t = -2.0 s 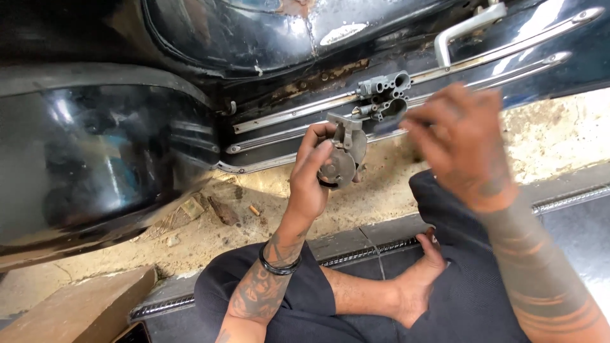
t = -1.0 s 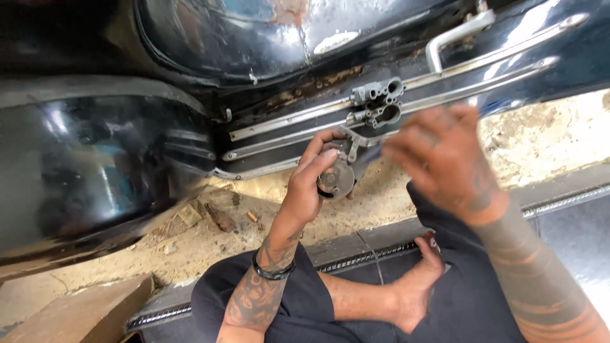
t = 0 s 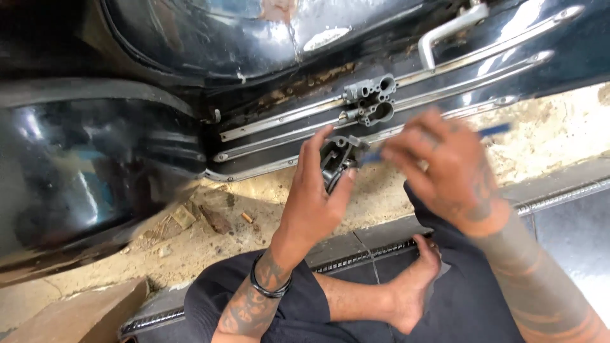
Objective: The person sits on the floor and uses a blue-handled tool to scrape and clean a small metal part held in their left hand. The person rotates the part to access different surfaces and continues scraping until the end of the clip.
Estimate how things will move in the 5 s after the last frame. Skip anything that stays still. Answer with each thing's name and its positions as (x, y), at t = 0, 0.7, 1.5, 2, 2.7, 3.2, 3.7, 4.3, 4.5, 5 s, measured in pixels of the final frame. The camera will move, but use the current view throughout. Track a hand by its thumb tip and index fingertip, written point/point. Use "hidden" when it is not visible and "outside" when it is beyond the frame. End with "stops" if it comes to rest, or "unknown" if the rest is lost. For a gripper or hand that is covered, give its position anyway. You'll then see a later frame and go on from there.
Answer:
blue-handled brush tool: (435, 143) (419, 145) (414, 167) (409, 175) (435, 130) (446, 119) (446, 113) (448, 121) (435, 144) (425, 145)
left hand: (352, 171)/(332, 128) (356, 173)/(328, 124) (353, 171)/(317, 120) (354, 175)/(315, 120) (355, 170)/(317, 118) (356, 166)/(335, 123) (347, 168)/(345, 129) (345, 169)/(353, 138) (348, 178)/(350, 139) (343, 179)/(339, 137)
right hand: (380, 151)/(385, 143) (378, 144)/(385, 136) (368, 170)/(367, 155) (357, 182)/(359, 169) (382, 145)/(382, 137) (390, 135)/(394, 122) (407, 126)/(414, 113) (412, 133)/(410, 121) (400, 145)/(400, 141) (393, 153)/(390, 143)

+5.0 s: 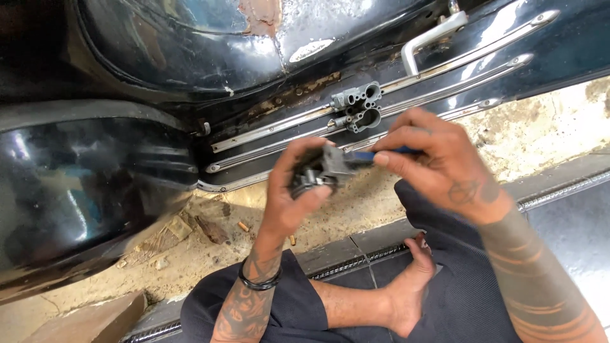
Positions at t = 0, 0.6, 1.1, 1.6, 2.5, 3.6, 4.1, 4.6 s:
small grey metal part with round disc: (321, 170) (318, 189) (328, 193) (328, 198) (335, 200) (348, 198) (345, 196) (345, 193)
blue-handled brush tool: (408, 151) (412, 146) (397, 159) (407, 129) (392, 141) (401, 148) (402, 152) (435, 106)
left hand: (329, 187)/(323, 146) (322, 209)/(316, 164) (340, 209)/(336, 171) (332, 215)/(330, 174) (349, 219)/(331, 188) (357, 222)/(350, 197) (362, 210)/(350, 182) (363, 211)/(338, 162)
right hand: (377, 159)/(374, 150) (380, 155)/(378, 151) (366, 163)/(371, 172) (372, 127)/(392, 135) (365, 154)/(387, 156) (371, 168)/(388, 173) (368, 171)/(387, 179) (393, 120)/(418, 130)

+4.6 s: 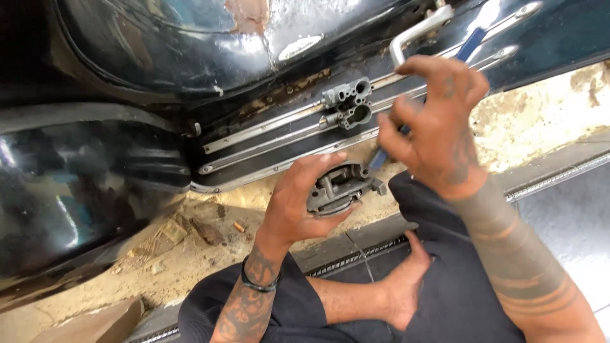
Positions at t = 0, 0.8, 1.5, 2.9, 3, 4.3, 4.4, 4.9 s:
small grey metal part with round disc: (340, 189) (348, 188) (339, 187) (331, 181) (332, 179) (331, 162) (333, 166) (341, 173)
blue-handled brush tool: (426, 99) (404, 115) (381, 139) (407, 111) (384, 140) (395, 129) (407, 116) (423, 109)
left hand: (359, 207)/(332, 158) (366, 210)/(330, 154) (362, 205)/(328, 146) (316, 161)/(331, 152) (314, 163)/(332, 151) (322, 168)/(321, 160) (327, 169)/(330, 144) (338, 179)/(338, 146)
right hand: (385, 115)/(410, 124) (364, 118)/(387, 133) (340, 151)/(364, 149) (358, 133)/(374, 136) (336, 144)/(375, 160) (338, 142)/(366, 159) (362, 121)/(386, 130) (357, 113)/(387, 128)

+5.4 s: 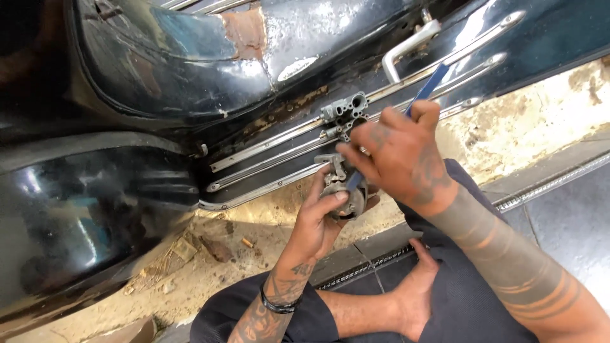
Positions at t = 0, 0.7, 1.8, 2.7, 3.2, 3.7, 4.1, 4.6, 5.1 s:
small grey metal part with round disc: (343, 188) (336, 184) (334, 183) stops
blue-handled brush tool: (396, 127) (410, 117) (409, 122) (397, 132) (398, 131) (402, 129) (398, 137) stops
left hand: (345, 190)/(342, 161) (345, 191)/(336, 159) (344, 190)/(329, 157) (307, 173)/(322, 160) (306, 173)/(320, 159) (309, 177)/(317, 156) (310, 177)/(318, 152) (307, 175)/(319, 156) (309, 177)/(318, 157)
right hand: (337, 145)/(361, 148) (347, 122)/(370, 124) (348, 122)/(362, 126) (337, 144)/(353, 145) (335, 142)/(355, 144) (343, 137)/(361, 136) (340, 146)/(359, 146) (337, 150)/(356, 148) (336, 144)/(353, 145)

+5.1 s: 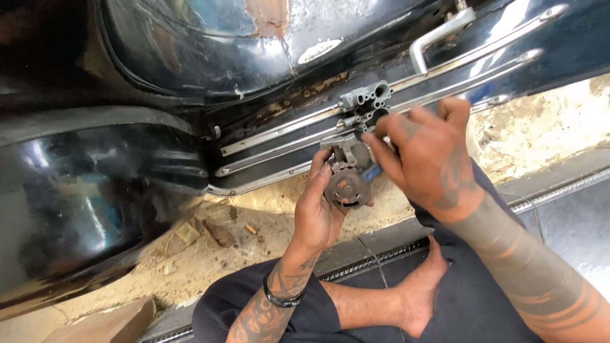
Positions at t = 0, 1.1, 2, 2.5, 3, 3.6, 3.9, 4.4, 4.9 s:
small grey metal part with round disc: (347, 176) (353, 182) (351, 181) (357, 182) (363, 184) (363, 178) (361, 175) (353, 177) (360, 184)
blue-handled brush tool: (425, 131) (398, 165) (414, 137) (449, 101) (435, 120) (428, 130) (428, 129) (422, 137) (417, 143)
left hand: (327, 169)/(337, 149) (332, 172)/(334, 151) (335, 166)/(346, 151) (344, 169)/(353, 157) (351, 173)/(354, 153) (368, 187)/(365, 155) (366, 185)/(362, 152) (361, 190)/(352, 149) (366, 203)/(365, 163)
right hand: (361, 136)/(380, 138) (354, 177)/(340, 166) (375, 146)/(371, 165) (395, 91)/(393, 100) (389, 122)/(391, 138) (378, 126)/(384, 115) (382, 127)/(384, 115) (377, 141)/(384, 140) (371, 157)/(381, 150)

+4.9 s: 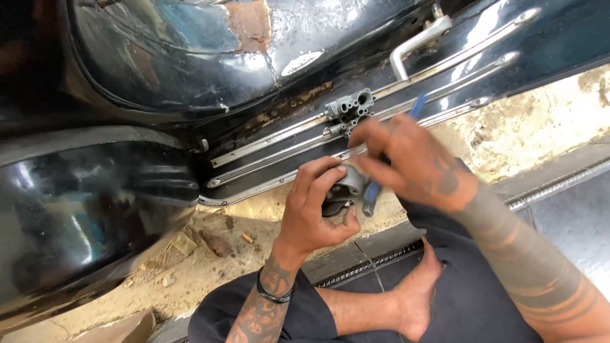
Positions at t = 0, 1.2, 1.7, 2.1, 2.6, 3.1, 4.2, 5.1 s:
small grey metal part with round disc: (343, 190) (348, 192) (353, 197) (358, 202) (371, 211) (367, 210) (357, 213) (354, 208)
blue-handled brush tool: (396, 148) (411, 137) (415, 137) (423, 147) (435, 148) (434, 150) (422, 145) (419, 138)
left hand: (351, 208)/(346, 169) (357, 206)/(349, 169) (364, 213)/(352, 173) (372, 221)/(356, 177) (383, 221)/(377, 184) (379, 220)/(373, 184) (373, 231)/(358, 185) (375, 229)/(349, 178)
right hand: (352, 163)/(361, 156) (375, 151)/(362, 129) (376, 142)/(371, 129) (380, 159)/(373, 149) (375, 176)/(382, 172) (382, 169)/(385, 169) (369, 168)/(370, 163) (374, 131)/(379, 130)

